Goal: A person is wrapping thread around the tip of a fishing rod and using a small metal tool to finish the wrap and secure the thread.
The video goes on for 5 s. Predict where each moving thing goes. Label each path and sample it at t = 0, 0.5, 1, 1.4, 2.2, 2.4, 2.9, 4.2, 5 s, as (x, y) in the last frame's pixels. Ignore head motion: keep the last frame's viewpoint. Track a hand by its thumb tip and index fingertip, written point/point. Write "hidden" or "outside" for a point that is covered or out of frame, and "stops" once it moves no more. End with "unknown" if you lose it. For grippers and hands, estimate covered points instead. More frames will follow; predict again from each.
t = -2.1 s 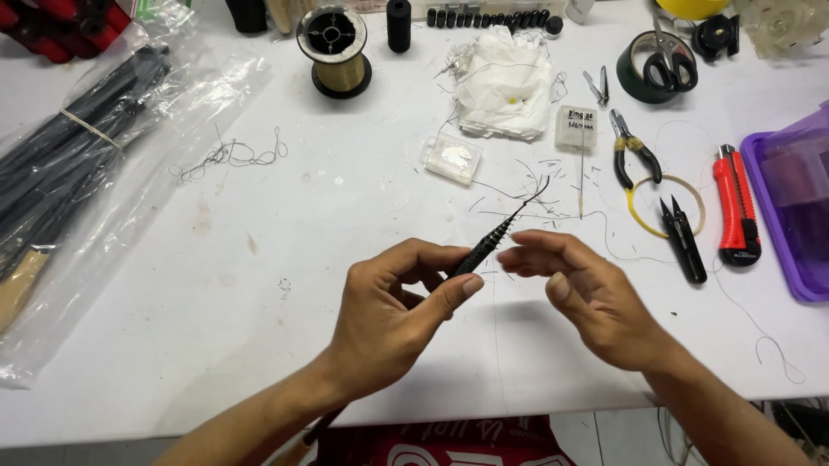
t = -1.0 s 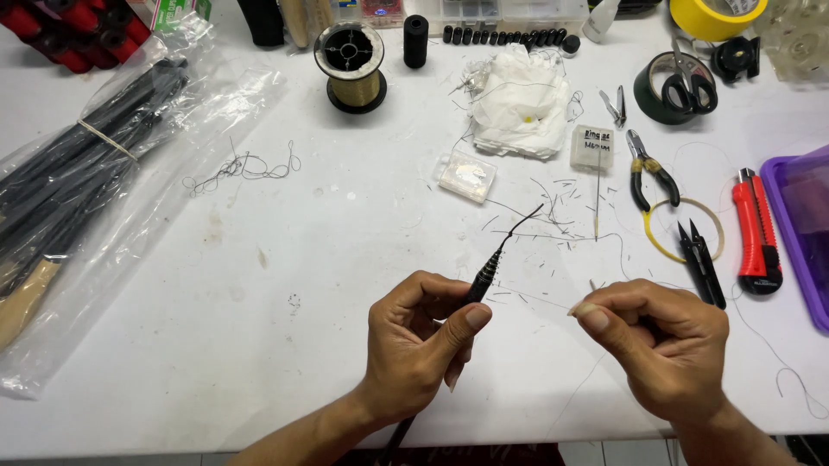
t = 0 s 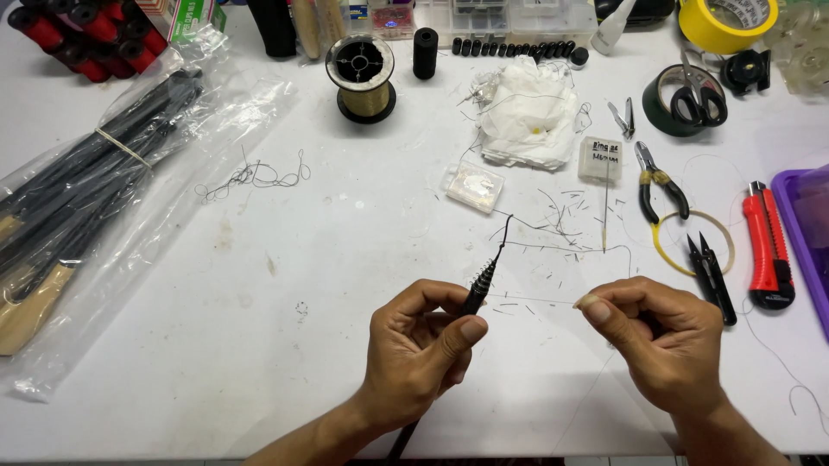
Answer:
black fishing rod: (469, 306) (471, 307) (469, 307) (463, 307) (459, 305) (459, 305) (459, 307) (472, 324) (467, 316)
fine gold wrapping thread: (534, 300) (533, 301) (531, 301) (528, 300) (525, 300) (524, 300) (524, 302) (540, 322) (515, 316)
left hand: (478, 323)/(468, 310) (460, 313)/(494, 310) (460, 315)/(485, 313) (474, 324)/(458, 314) (460, 316)/(469, 302) (466, 320)/(452, 315) (472, 325)/(453, 312) (515, 325)/(513, 322) (508, 313)/(504, 324)
right hand: (591, 308)/(587, 306) (589, 309)/(584, 307) (587, 306)/(583, 304) (586, 305)/(584, 303) (583, 304)/(581, 304) (584, 303)/(581, 304) (584, 309)/(580, 307) (580, 325)/(576, 327) (610, 268)/(575, 243)

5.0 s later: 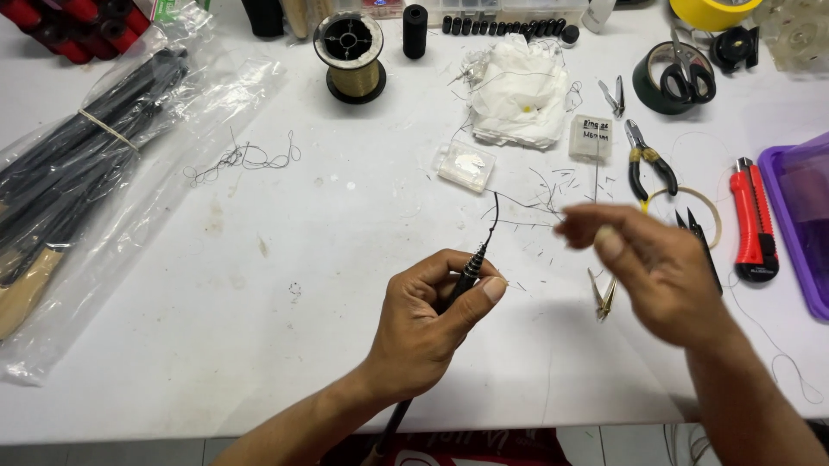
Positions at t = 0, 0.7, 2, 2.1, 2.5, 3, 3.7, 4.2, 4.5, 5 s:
black fishing rod: (460, 287) (434, 278) (440, 279) (441, 279) (442, 279) (441, 279) (424, 276) (425, 276) (425, 276) (434, 281)
thin metal needle tool: (596, 179) (564, 178) (548, 296) (544, 296) (534, 291) (538, 294) (534, 175) (528, 176) (528, 175) (546, 180)
fine gold wrapping thread: (506, 285) (482, 281) (477, 278) (476, 278) (474, 276) (473, 277) (474, 278) (474, 279) (475, 279) (482, 282)
left hand: (499, 283)/(495, 295) (470, 273)/(467, 283) (476, 276)/(475, 285) (475, 276)/(476, 283) (477, 278)/(478, 283) (476, 278)/(477, 284) (457, 273)/(456, 280) (458, 274)/(457, 281) (458, 273)/(457, 279) (469, 276)/(468, 283)
right hand: (599, 240)/(565, 217) (559, 182)/(567, 187) (558, 295)/(570, 290) (553, 296)/(565, 291) (543, 291)/(554, 289) (547, 292)/(558, 292) (532, 175)/(542, 180) (526, 175)/(535, 185) (527, 174)/(536, 183) (549, 181)/(558, 187)

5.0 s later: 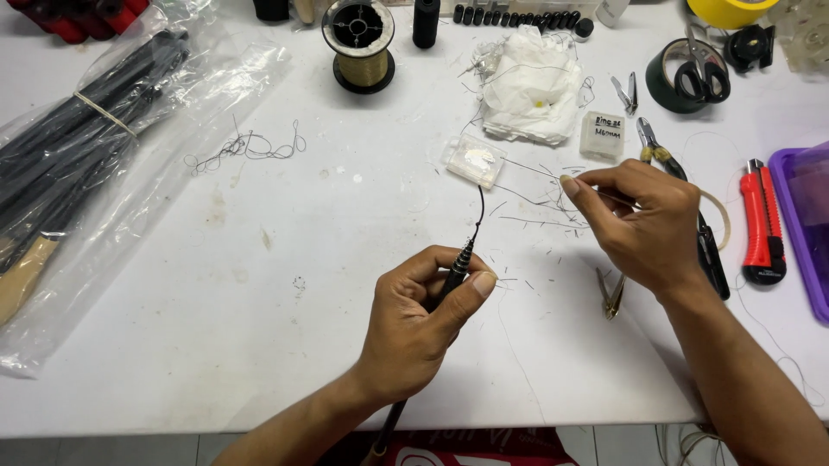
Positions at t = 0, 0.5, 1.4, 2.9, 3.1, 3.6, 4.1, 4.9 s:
black fishing rod: (451, 282) (477, 302) (475, 304) (482, 307) (491, 317) (492, 322) (492, 319) (482, 297)
thin metal needle tool: (563, 179) (653, 301) (659, 338) (635, 349) (622, 364) (600, 367) (601, 360) (636, 172)
fine gold wrapping thread: (500, 285) (520, 295) (538, 289) (525, 292) (522, 307) (512, 313) (512, 310) (512, 355)
left hand: (488, 279)/(486, 285) (514, 302)/(512, 307) (513, 301)/(506, 310) (498, 316)/(498, 280) (510, 327)/(497, 280) (516, 333)/(491, 282) (514, 329)/(489, 279) (499, 311)/(486, 275)
right hand: (567, 180)/(575, 186) (665, 298)/(675, 302) (669, 330)/(683, 323) (639, 342)/(658, 330) (627, 354)/(645, 346) (613, 356)/(632, 349) (614, 349)/(633, 344) (630, 185)/(635, 189)

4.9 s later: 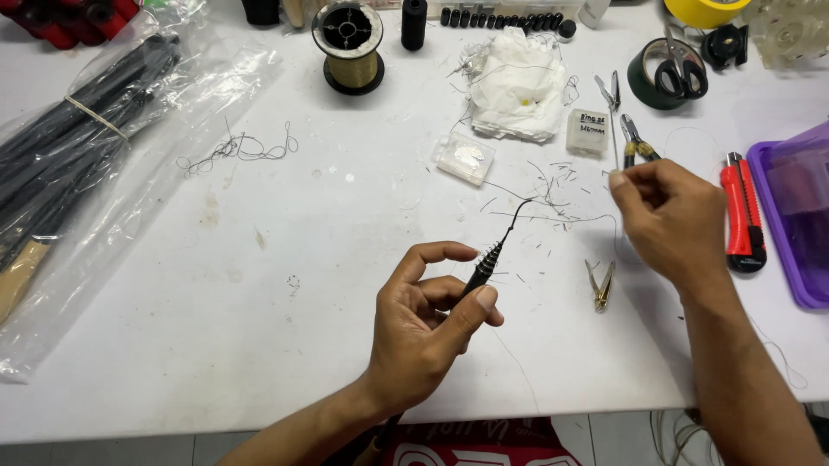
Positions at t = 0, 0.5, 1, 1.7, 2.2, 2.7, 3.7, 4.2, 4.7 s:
thin metal needle tool: (617, 160) (590, 174) stops
gold nail clipper: (600, 286) (600, 286) (595, 276) (571, 284) (579, 286) (536, 295) (526, 292) (565, 257) (599, 263)
fine gold wrapping thread: (500, 339) (500, 339) (500, 339) (500, 339) (502, 329) (501, 289) (498, 290) (512, 294) (520, 284)
left hand: (489, 295)/(476, 263) (479, 280)/(472, 262) (483, 271)/(480, 267) (473, 282)/(488, 268) (507, 298)/(510, 289) (507, 302)/(516, 299) (509, 307)/(513, 308) (505, 300)/(509, 301) (510, 290)/(511, 290)
right hand: (614, 176)/(619, 180) (589, 165)/(613, 180) (589, 281)/(609, 294) (563, 300)/(563, 299) (580, 312)/(631, 251) (540, 333)/(587, 296) (538, 330)/(582, 302) (547, 276)/(567, 225) (547, 277)/(541, 238)

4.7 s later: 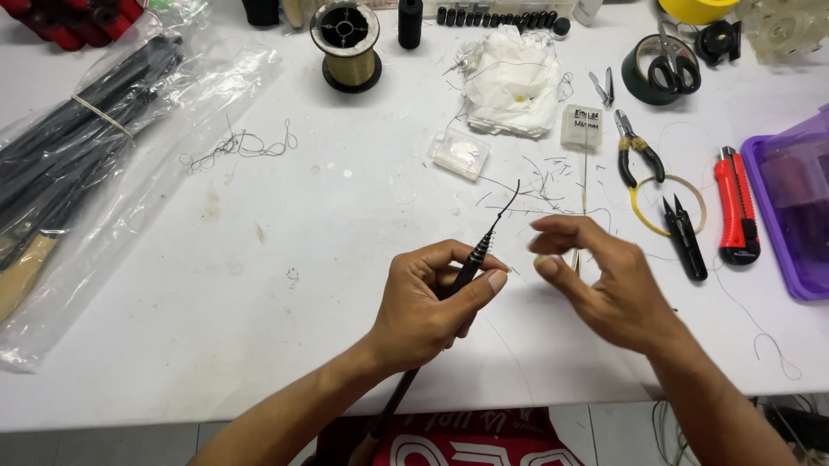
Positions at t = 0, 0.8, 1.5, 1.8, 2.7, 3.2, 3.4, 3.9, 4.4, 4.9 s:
black fishing rod: (464, 276) (460, 263) (481, 278) (488, 279) (478, 277) (474, 276) (474, 278) (489, 288) (489, 281) (491, 280)
left hand: (500, 277)/(502, 277) (482, 264)/(457, 263) (495, 287)/(449, 256) (498, 288)/(478, 261) (476, 259)/(498, 258) (473, 251)/(488, 279) (473, 252)/(498, 265) (487, 263)/(503, 292) (498, 278)/(494, 265) (483, 270)/(485, 265)
right hand: (538, 266)/(533, 228) (550, 263)/(551, 269) (516, 284)/(520, 288) (519, 277)/(522, 284) (526, 288)/(534, 217) (510, 286)/(513, 195) (521, 276)/(495, 230) (512, 277)/(501, 255) (513, 267)/(509, 253) (526, 273)/(517, 262)

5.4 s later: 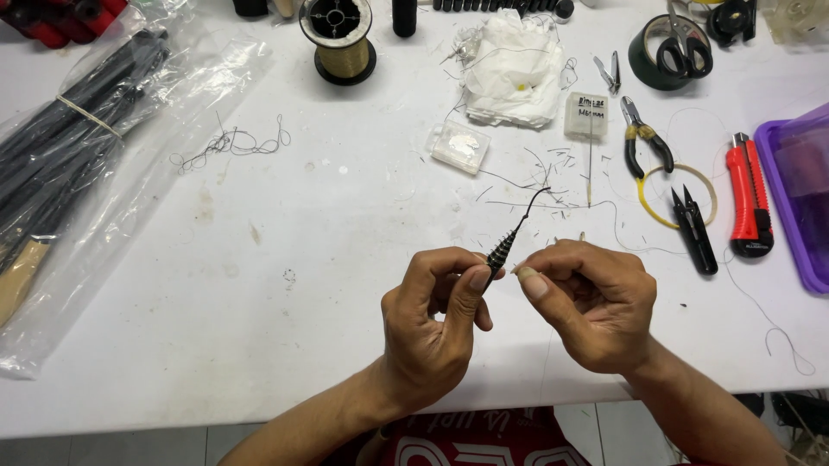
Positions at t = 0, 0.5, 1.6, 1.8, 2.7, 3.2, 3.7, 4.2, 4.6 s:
black fishing rod: (483, 283) (482, 282) (481, 281) (481, 281) (481, 285) (480, 292) (492, 289) (490, 279) (465, 261)
left hand: (481, 276)/(480, 268) (478, 271)/(477, 269) (474, 267)/(474, 266) (476, 265)/(475, 264) (473, 270)/(474, 268) (474, 270)/(476, 273) (482, 283)/(464, 264) (496, 285)/(491, 261) (474, 274)/(470, 235)
right hand: (528, 276)/(525, 279) (528, 276)/(523, 277) (524, 279)/(520, 279) (520, 289)/(514, 285) (527, 282)/(519, 276) (518, 284)/(515, 277) (520, 273)/(517, 274) (527, 272)/(517, 260) (552, 262)/(551, 268)

